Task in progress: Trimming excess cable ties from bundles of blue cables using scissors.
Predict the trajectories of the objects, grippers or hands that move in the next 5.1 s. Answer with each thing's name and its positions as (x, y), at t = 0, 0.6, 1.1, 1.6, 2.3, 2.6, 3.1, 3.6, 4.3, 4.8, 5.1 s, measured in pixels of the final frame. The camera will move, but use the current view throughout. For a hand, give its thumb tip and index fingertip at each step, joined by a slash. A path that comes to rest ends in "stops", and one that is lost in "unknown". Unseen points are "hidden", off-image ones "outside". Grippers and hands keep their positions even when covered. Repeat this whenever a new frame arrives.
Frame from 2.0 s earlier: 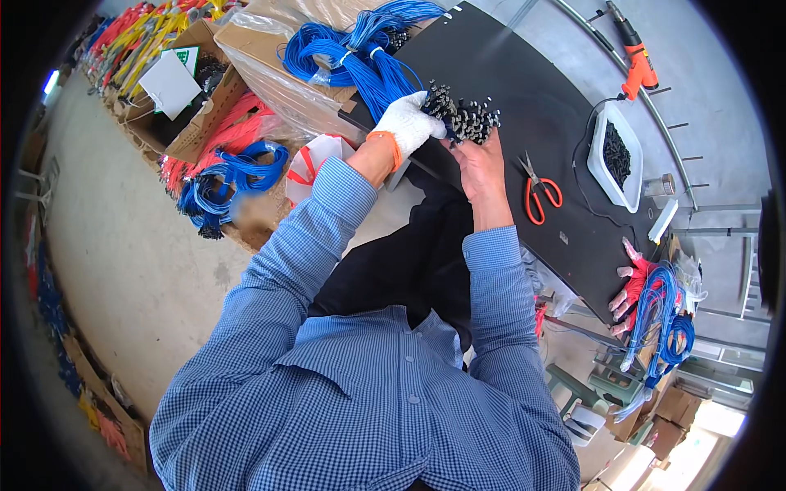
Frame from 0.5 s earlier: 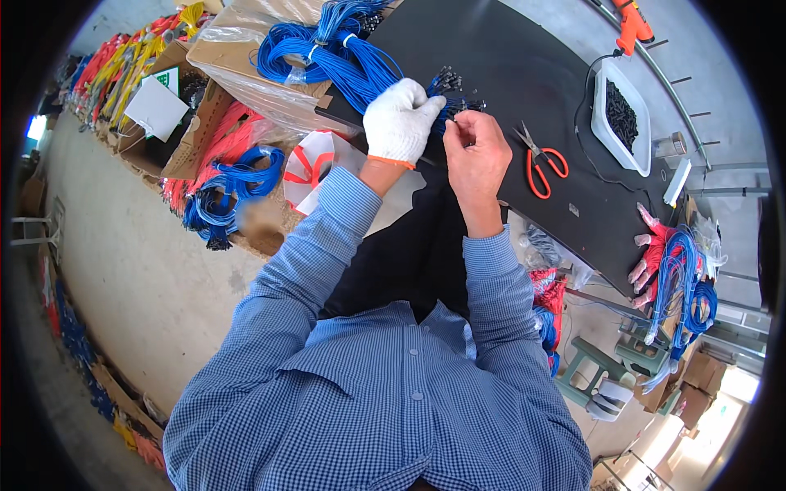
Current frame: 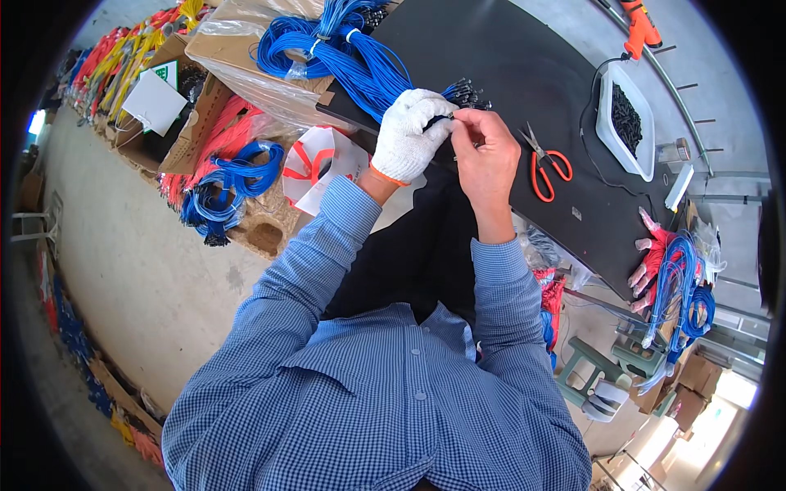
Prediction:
red-handled scissors: (542, 161) (542, 160) (542, 170) (516, 152) (490, 153) (489, 155) (506, 151) (500, 156) (492, 155) (492, 144) (476, 143)
left hand: (451, 127)/(452, 112) (454, 124)/(458, 115) (455, 126)/(458, 117) (461, 130)/(465, 122) (460, 138)/(463, 127) (460, 140)/(463, 130) (461, 135)/(464, 125) (460, 131)/(456, 119) (454, 140)/(450, 129) (437, 121)/(446, 120) (436, 129)/(446, 124)
right hand: (458, 121)/(460, 113) (549, 176)/(551, 160) (550, 190)/(554, 164) (516, 163)/(518, 137) (510, 165)/(500, 141) (511, 166)/(499, 144) (510, 166)/(509, 141) (503, 172)/(503, 145) (487, 171)/(487, 146) (497, 158)/(491, 129) (495, 151)/(484, 131)

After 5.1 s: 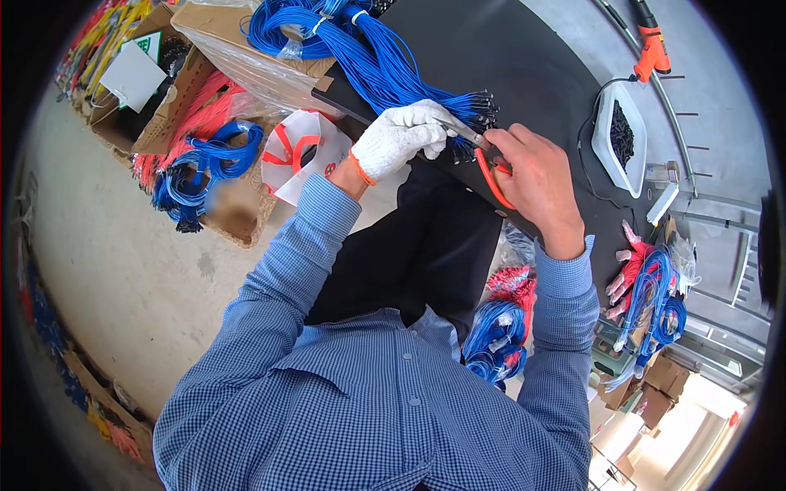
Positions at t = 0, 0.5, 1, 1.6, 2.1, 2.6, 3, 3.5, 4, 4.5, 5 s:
bundle of blue cables with black connectors: (361, 52) (359, 51) (359, 52) (357, 51) (357, 54) (359, 52) (371, 48) (361, 52) (344, 45) (327, 46) (332, 51)
red-handled scissors: (484, 151) (473, 154) (470, 151) (468, 161) (476, 169) (525, 164) (543, 175) stops
left hand: (442, 130)/(452, 125) (436, 135)/(445, 135) (428, 129)/(439, 134) (439, 135)/(441, 130) (449, 143)/(449, 145) (451, 141)/(457, 134) (441, 137)/(469, 84) (413, 150)/(461, 109) (413, 119)/(425, 95) (389, 94)/(397, 67) (390, 95)/(401, 71)
right hand: (501, 160)/(494, 139) (494, 164)/(487, 150) (483, 158)/(481, 148) (485, 175)/(482, 158) (491, 186)/(489, 168) (526, 175)/(533, 166) (553, 180)/(560, 169) (479, 152)/(482, 121) (434, 136)/(438, 89) (404, 118)/(406, 63) (409, 122)/(409, 70)

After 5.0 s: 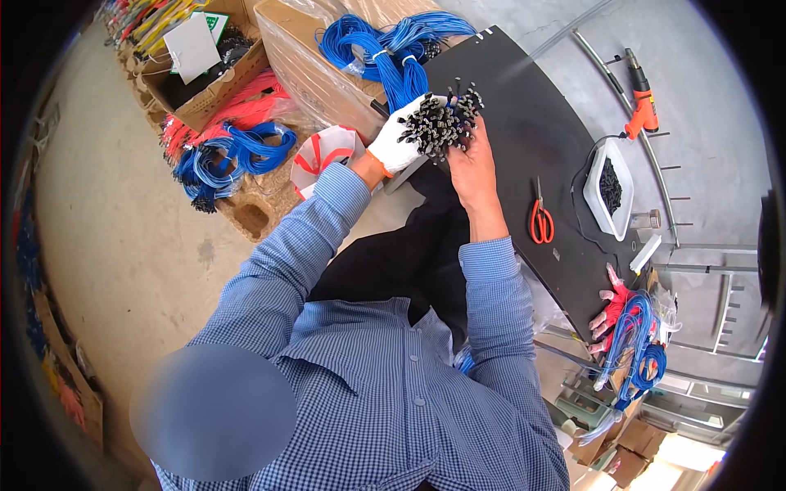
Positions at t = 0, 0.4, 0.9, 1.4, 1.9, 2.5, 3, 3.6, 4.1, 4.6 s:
bundle of blue cables with black connectors: (402, 74) (403, 75) (403, 74) (414, 11) outside (417, 47) (458, 85) (468, 84) (468, 91) (471, 91)
left hand: (436, 117)/(446, 102) (428, 111)/(446, 102) (453, 153)/(470, 115) outside unknown
right hand: (445, 142)/(454, 102) (447, 145)/(455, 107) (452, 160)/(466, 123) (467, 153)/(483, 121) (446, 101)/(441, 88) (479, 45)/(485, 39) (506, 156)/(515, 153) (501, 194)/(507, 174) (518, 198)/(534, 150) (550, 183)/(554, 140)

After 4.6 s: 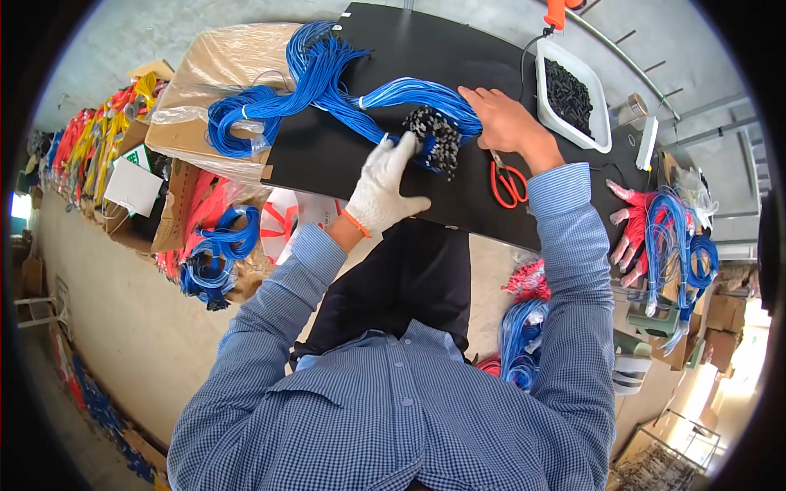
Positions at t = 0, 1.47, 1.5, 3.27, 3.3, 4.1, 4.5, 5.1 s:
bundle of blue cables with black connectors: (338, 106) (333, 106) (316, 84) (307, 127) (313, 124) (296, 114) (283, 113) (280, 118)
left hand: (422, 199)/(405, 130) (436, 137)/(437, 85) (439, 156)/(443, 106) (324, 139)/(319, 109) (322, 137)/(317, 107) (270, 118)/(286, 100) (247, 120)/(267, 105) (236, 134)/(258, 117)
right hand: (485, 137)/(463, 87) (492, 182)/(480, 182) (472, 192)/(461, 187) (373, 161)/(388, 111) (391, 165)/(405, 127) (365, 118)/(357, 90) (365, 64)/(356, 48) (363, 107)/(356, 96)

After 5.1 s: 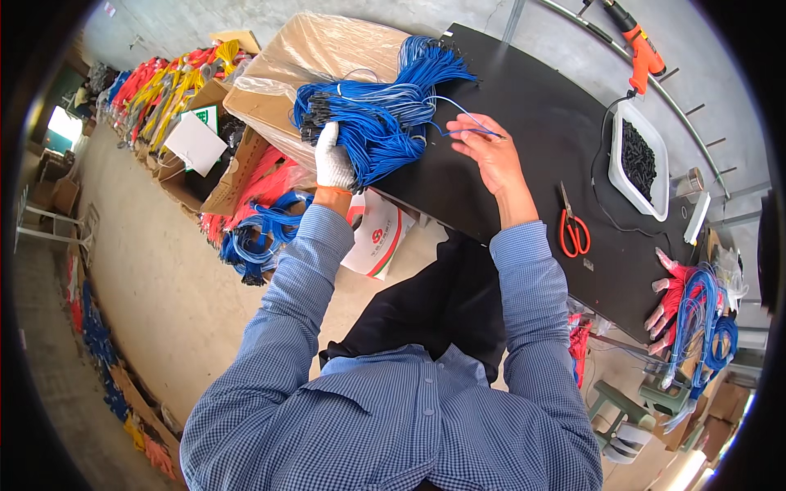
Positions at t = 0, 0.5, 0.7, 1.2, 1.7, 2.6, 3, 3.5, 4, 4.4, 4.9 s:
left hand: (333, 118)/(355, 108) (352, 121)/(368, 111) (352, 120)/(370, 110) (351, 120)/(367, 110) (360, 118)/(378, 109) (349, 123)/(367, 112) (352, 122)/(369, 113) (362, 117)/(379, 108) (359, 122)/(376, 113) (365, 124)/(379, 115) (364, 118)/(384, 109)
right hand: (463, 129)/(459, 117) (415, 97)/(400, 85) (424, 101)/(419, 89) (441, 116)/(436, 90) (436, 132)/(424, 122) (436, 129)/(427, 116) (434, 131)/(429, 125) (423, 174)/(427, 169) (416, 177)/(413, 168) (437, 119)/(430, 123) (450, 133)/(448, 132)

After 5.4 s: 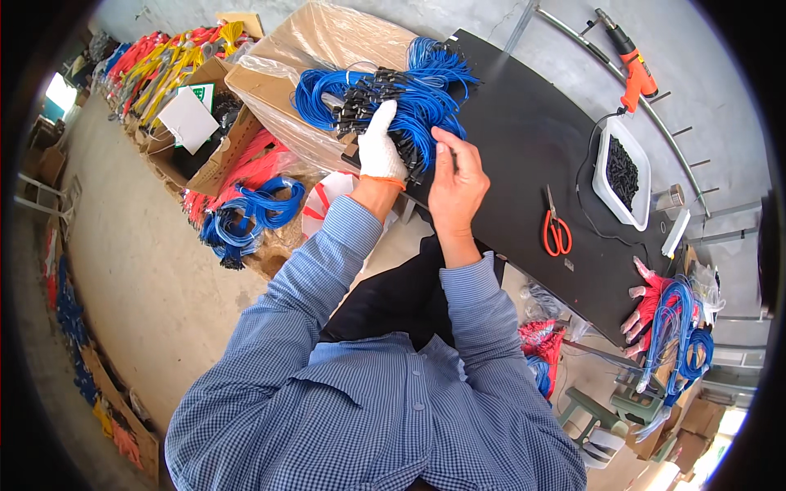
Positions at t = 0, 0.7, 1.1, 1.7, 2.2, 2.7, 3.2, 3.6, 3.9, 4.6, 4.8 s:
bundle of blue cables with black connectors: (403, 101) (406, 104) (406, 117) (403, 119) (405, 124) (401, 120) (398, 120) (397, 122) (396, 122) (409, 116) (417, 118)
left hand: (386, 102)/(400, 95) (394, 116)/(401, 107) (390, 136)/(398, 126) (391, 141)/(397, 131) (389, 138)/(396, 123) (385, 141)/(389, 115) (379, 139)/(385, 115) (377, 139)/(384, 120) (376, 139)/(383, 125) (411, 143)/(409, 122) (431, 147)/(431, 128)
right hand: (440, 148)/(441, 132) (429, 186)/(428, 161) (450, 165)/(452, 159) (479, 148)/(472, 153) (500, 152)/(493, 149) (479, 121)/(473, 114) (487, 140)/(481, 135) (438, 186)/(437, 179) (413, 187)/(415, 170) (457, 158)/(462, 139) (454, 155)/(462, 121)

